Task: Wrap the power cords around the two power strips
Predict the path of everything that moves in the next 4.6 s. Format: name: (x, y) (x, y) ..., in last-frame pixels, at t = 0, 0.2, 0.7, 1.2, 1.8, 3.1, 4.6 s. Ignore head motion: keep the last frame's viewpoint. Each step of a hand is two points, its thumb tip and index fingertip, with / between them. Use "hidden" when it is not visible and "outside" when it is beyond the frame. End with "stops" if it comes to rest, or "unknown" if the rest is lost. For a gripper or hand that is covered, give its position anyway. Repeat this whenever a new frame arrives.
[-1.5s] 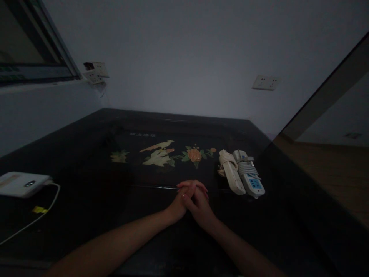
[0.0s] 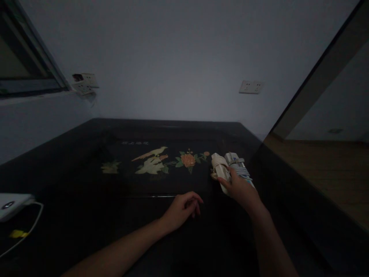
white Philips power strip with cord: (222, 172) (221, 172) (198, 164) (174, 170) (183, 179) (192, 179) (183, 177)
left hand: (199, 201)/(203, 204) (197, 202)/(201, 204) (187, 189)/(192, 194) (187, 192)/(187, 188) (186, 196)/(186, 192) (187, 204)/(194, 203) (175, 189)/(177, 193)
right hand: (219, 176)/(227, 169) (220, 176)/(227, 167) (202, 174)/(207, 163) (179, 202)/(184, 173) (188, 182)/(182, 186) (187, 190)/(188, 184) (208, 169)/(206, 167)

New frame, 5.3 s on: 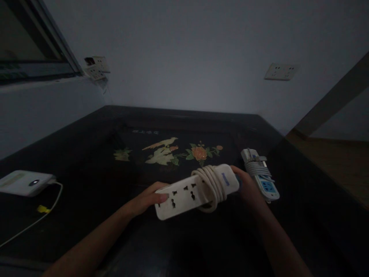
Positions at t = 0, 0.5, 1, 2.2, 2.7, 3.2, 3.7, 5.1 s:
white Philips power strip with cord: (197, 192) (177, 161) (186, 174) (182, 165) (188, 174) (199, 199) (202, 208) (179, 164)
left hand: (168, 197)/(176, 201) (166, 171)/(170, 176) (173, 182)/(176, 186) (165, 178)/(171, 183) (174, 183)/(178, 188) (184, 205)/(186, 209) (182, 214)/(180, 221) (163, 174)/(166, 177)
right hand: (220, 173)/(219, 172) (229, 168)/(227, 165) (256, 161)/(251, 159) (210, 184)/(206, 188) (233, 178)/(225, 180) (234, 167)/(228, 163) (231, 167)/(230, 164) (229, 178)/(223, 180)

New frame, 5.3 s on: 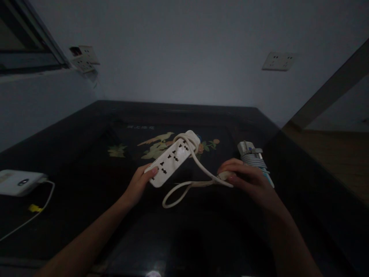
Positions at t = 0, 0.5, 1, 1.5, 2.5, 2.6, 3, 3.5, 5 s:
white Philips power strip with cord: (174, 158) (190, 187) (195, 203) (171, 154) (200, 218) (201, 228) (202, 226) (187, 182) (205, 223)
left hand: (159, 168)/(161, 173) (174, 192)/(175, 196) (164, 205)/(167, 208) (153, 168)/(159, 171) (175, 216)/(168, 221) (172, 223)/(165, 226) (168, 221)/(162, 227) (156, 190)/(164, 193) (177, 233)/(179, 231)
right hand: (227, 176)/(220, 177) (241, 161)/(237, 157) (231, 159)/(227, 157) (225, 171)/(218, 167) (240, 156)/(234, 154) (235, 157)/(228, 156) (226, 160)/(222, 158) (218, 168)/(213, 167) (240, 161)/(235, 160)

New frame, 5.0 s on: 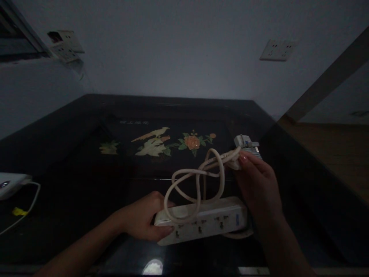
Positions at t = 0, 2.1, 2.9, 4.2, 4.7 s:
white Philips power strip with cord: (202, 221) (174, 162) (171, 153) (169, 156) (172, 158)
right hand: (238, 155)/(232, 154) (245, 147)/(239, 148) (203, 167)/(205, 164) (196, 172)/(193, 170) (204, 167)/(199, 164)

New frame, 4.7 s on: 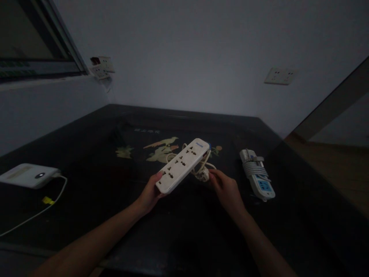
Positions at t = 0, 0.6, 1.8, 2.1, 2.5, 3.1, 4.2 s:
white Philips power strip with cord: (182, 165) (183, 166) (180, 164) (182, 164) (189, 175) (200, 212) (223, 185)
left hand: (164, 172)/(171, 175) (164, 171)/(172, 175) (161, 169)/(170, 172) (164, 171)/(169, 179) (174, 181)/(173, 191) (177, 173)/(179, 178) (183, 185)/(184, 189)
right hand: (210, 175)/(206, 173) (208, 182)/(203, 171) (206, 177)/(205, 177) (208, 174)/(209, 186) (219, 164)/(217, 159) (221, 189)/(220, 179) (245, 195)/(249, 190)

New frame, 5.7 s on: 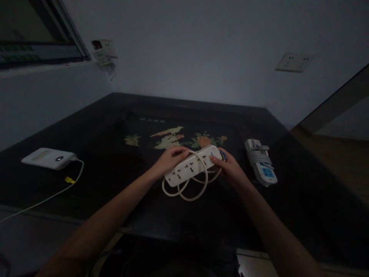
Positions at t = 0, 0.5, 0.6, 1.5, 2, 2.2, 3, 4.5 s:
white Philips power strip with cord: (193, 165) (198, 160) (197, 158) (190, 154) (180, 146) (181, 145) (180, 146) (189, 155)
left hand: (189, 153)/(193, 154) (187, 162)/(186, 151) (189, 165)/(187, 152) (184, 155)/(185, 150) (176, 146)/(178, 148) (177, 146)/(177, 148) (175, 149)/(174, 145) (181, 158)/(182, 146)
right hand: (210, 157)/(212, 154) (213, 153)/(215, 152) (213, 152)/(214, 149) (199, 157)/(203, 157) (215, 156)/(218, 158) (226, 159)/(232, 161) (249, 196)/(250, 191) (238, 159)/(235, 154)

